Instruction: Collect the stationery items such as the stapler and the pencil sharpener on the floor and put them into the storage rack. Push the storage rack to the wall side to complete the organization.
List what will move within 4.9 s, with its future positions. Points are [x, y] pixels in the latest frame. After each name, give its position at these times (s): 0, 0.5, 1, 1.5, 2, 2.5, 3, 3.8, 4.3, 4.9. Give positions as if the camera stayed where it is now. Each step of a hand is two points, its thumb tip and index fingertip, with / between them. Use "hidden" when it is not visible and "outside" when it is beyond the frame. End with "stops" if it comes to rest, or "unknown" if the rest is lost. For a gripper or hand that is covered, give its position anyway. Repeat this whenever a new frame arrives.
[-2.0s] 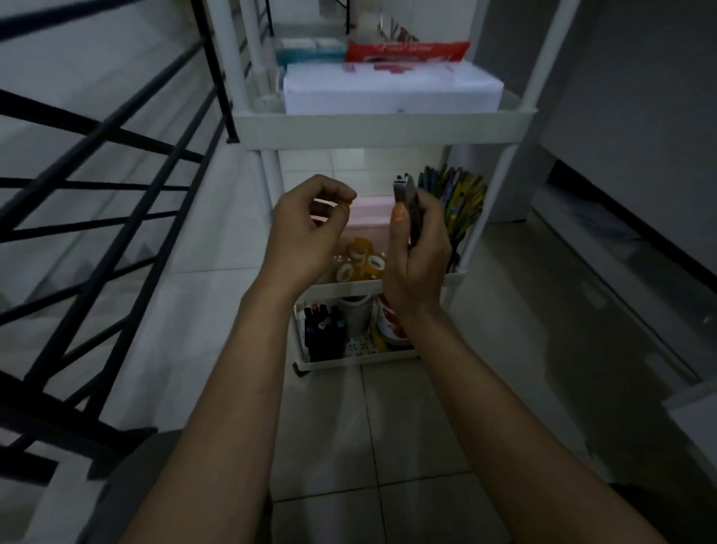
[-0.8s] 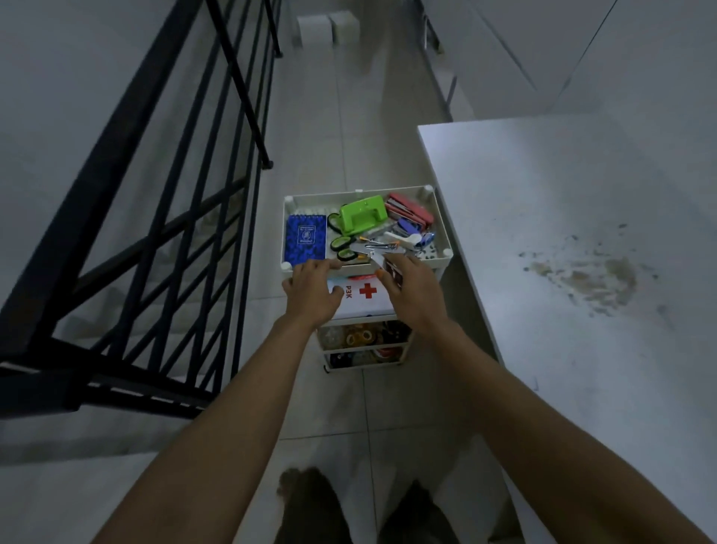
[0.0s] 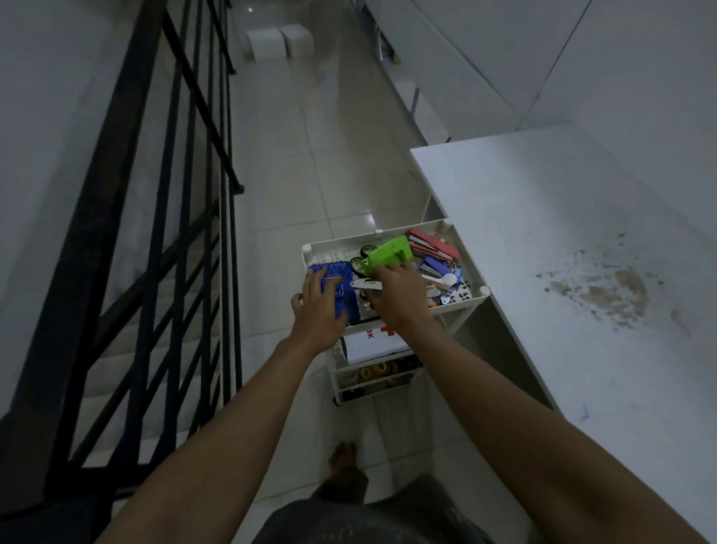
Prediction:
black and silver stapler: [370, 285] [379, 287] [361, 301] stops
left hand: [342, 312]/[338, 279] [356, 287]/[340, 261] [343, 270]/[322, 254] [340, 264]/[318, 244] [335, 259]/[312, 235] [345, 267]/[322, 244] [342, 273]/[318, 249] [337, 303]/[309, 270] [366, 320]/[331, 298] [349, 319]/[301, 302]
right hand: [366, 289]/[372, 272] [396, 274]/[405, 261] [397, 281]/[413, 266] [397, 282]/[413, 266] [400, 281]/[425, 272] [403, 293]/[431, 289] [395, 294]/[437, 277] [404, 305]/[434, 281] [425, 320]/[444, 281] [408, 334]/[435, 288]

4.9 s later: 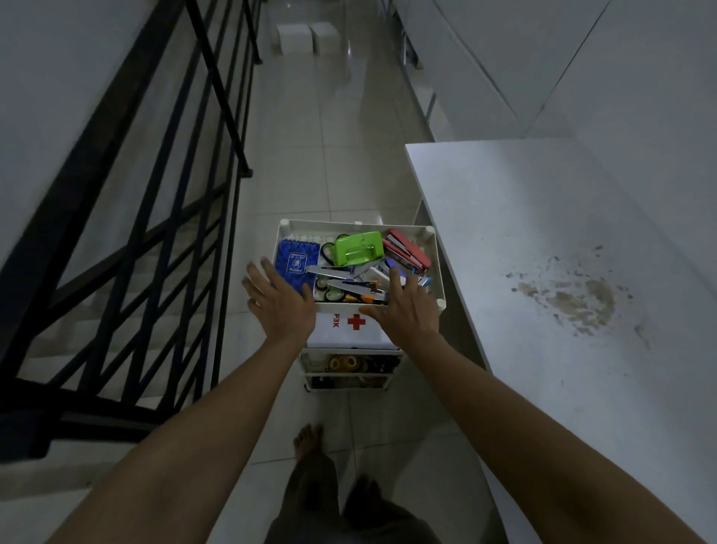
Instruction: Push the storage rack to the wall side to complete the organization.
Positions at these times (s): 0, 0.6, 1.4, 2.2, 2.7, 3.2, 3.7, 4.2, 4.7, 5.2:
white wheeled storage rack: [356, 292] [358, 302] [360, 326] [349, 342] [331, 364] [335, 375] [344, 351] [340, 333] [327, 313] [311, 285]
left hand: [308, 287]/[264, 265] [325, 302]/[284, 277] [304, 302]/[291, 257] [315, 344]/[294, 318] [285, 353]/[276, 339] [309, 388]/[269, 371] [314, 361]/[299, 365] [310, 341]/[293, 343] [306, 325]/[285, 326] [299, 297]/[275, 295]
right hand: [361, 306]/[394, 268] [379, 294]/[401, 272] [405, 315]/[411, 289] [396, 333]/[412, 317] [358, 376]/[388, 364] [359, 381]/[391, 337] [368, 355]/[385, 359] [360, 336]/[378, 341] [346, 318]/[366, 316] [330, 291]/[357, 290]

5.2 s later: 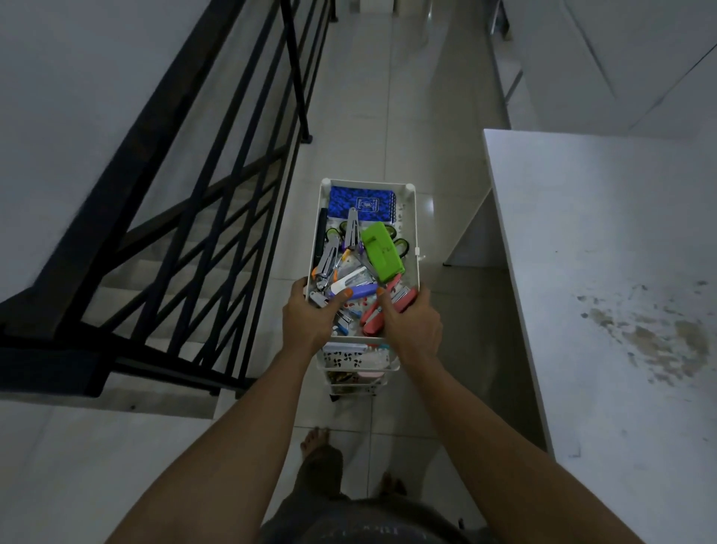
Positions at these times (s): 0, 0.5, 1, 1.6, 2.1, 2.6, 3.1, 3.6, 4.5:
white wheeled storage rack: [363, 277] [348, 240] [336, 215] [350, 197] [338, 195] [331, 195] [336, 180] [346, 161] [377, 128]
left hand: [350, 289]/[324, 280] [336, 248]/[313, 243] [334, 231]/[299, 195] [345, 216]/[314, 179] [334, 212]/[304, 175] [324, 200]/[300, 168] [329, 186]/[304, 156] [334, 171]/[312, 142] [367, 135]/[347, 110]
right hand: [382, 287]/[409, 289] [368, 249]/[394, 256] [343, 224]/[372, 196] [350, 207]/[388, 180] [333, 214]/[381, 174] [325, 210]/[376, 171] [329, 194]/[378, 155] [335, 176]/[383, 135] [369, 136]/[416, 105]

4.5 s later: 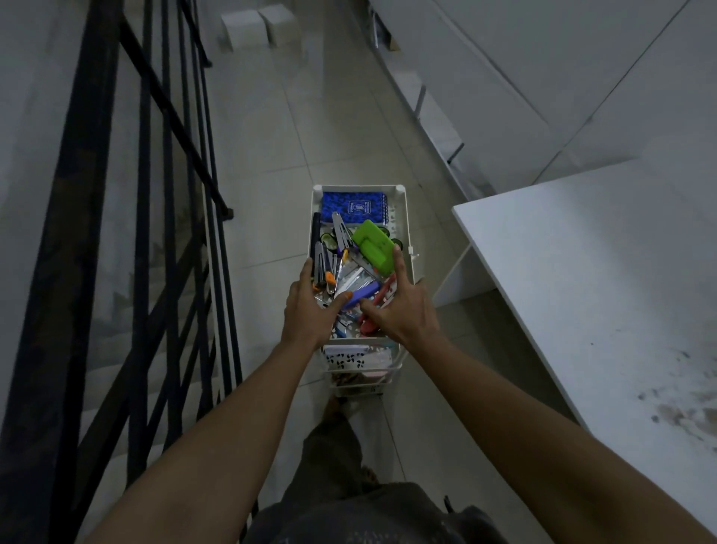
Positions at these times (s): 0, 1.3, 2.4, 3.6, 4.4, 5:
white wheeled storage rack: [360, 280] [374, 216] [378, 191] [389, 132] [412, 99] [422, 73]
left hand: [348, 292]/[307, 259] [363, 221]/[337, 194] [359, 197]/[326, 178] [379, 132]/[365, 124] [399, 98]/[389, 92] [414, 74]/[406, 68]
right hand: [356, 300]/[401, 245] [370, 230]/[418, 190] [367, 206]/[414, 165] [383, 140]/[428, 111] [403, 104]/[447, 81] [415, 75]/[458, 58]

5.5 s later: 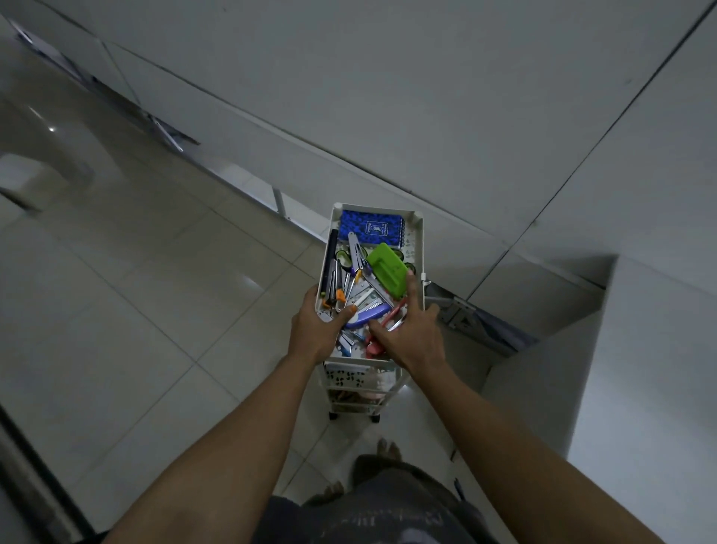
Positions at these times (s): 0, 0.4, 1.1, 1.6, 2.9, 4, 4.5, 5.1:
white wheeled storage rack: [367, 303] [365, 286] [356, 283] [359, 285] [372, 271] [384, 261] [379, 258] [379, 253]
left hand: [354, 307]/[329, 288] [351, 288]/[328, 271] [331, 278]/[321, 272] [331, 233]/[321, 225] [339, 257]/[319, 220] [371, 198]/[363, 179] [361, 189]/[351, 189] [358, 199]/[339, 195]
right hand: [366, 320]/[415, 269] [359, 303]/[411, 254] [405, 301]/[429, 309] [412, 312]/[404, 316] [439, 274]/[460, 283] [435, 285]/[463, 301] [437, 277]/[465, 297] [445, 256]/[475, 272]

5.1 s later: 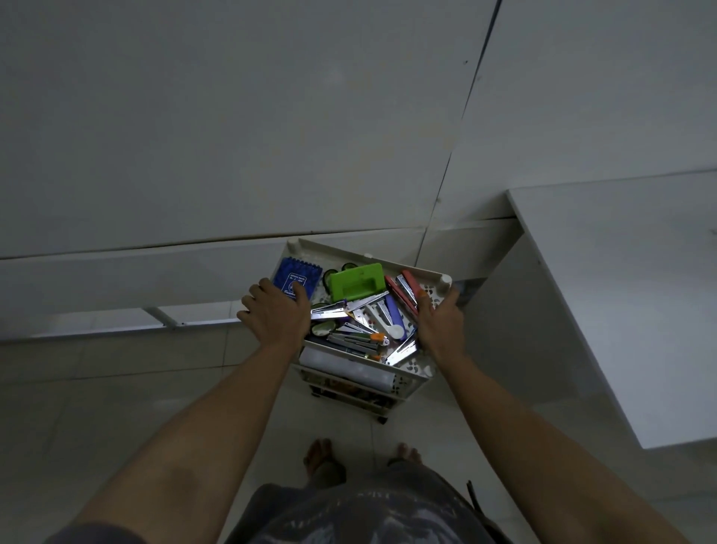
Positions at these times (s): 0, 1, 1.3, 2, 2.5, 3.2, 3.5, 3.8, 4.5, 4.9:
white wheeled storage rack: [356, 325] [341, 317] [341, 315] [320, 295] [318, 286] [326, 280] [334, 278] [340, 269] [325, 253] [329, 243]
left hand: [295, 286]/[268, 294] [285, 295]/[250, 307] [301, 286]/[253, 273] [269, 274]/[230, 280] [272, 250]/[235, 250] [280, 261]/[242, 265] [288, 253]/[248, 257] [294, 238]/[254, 235] [279, 227]/[245, 234] [285, 213]/[256, 214]
right hand: [421, 289]/[449, 283] [386, 289]/[428, 261] [390, 291]/[430, 264] [368, 257]/[398, 227] [371, 261]/[407, 240] [374, 244]/[404, 216] [382, 244]/[414, 223] [388, 247]/[423, 231] [371, 224]/[399, 209] [375, 223]/[407, 211]

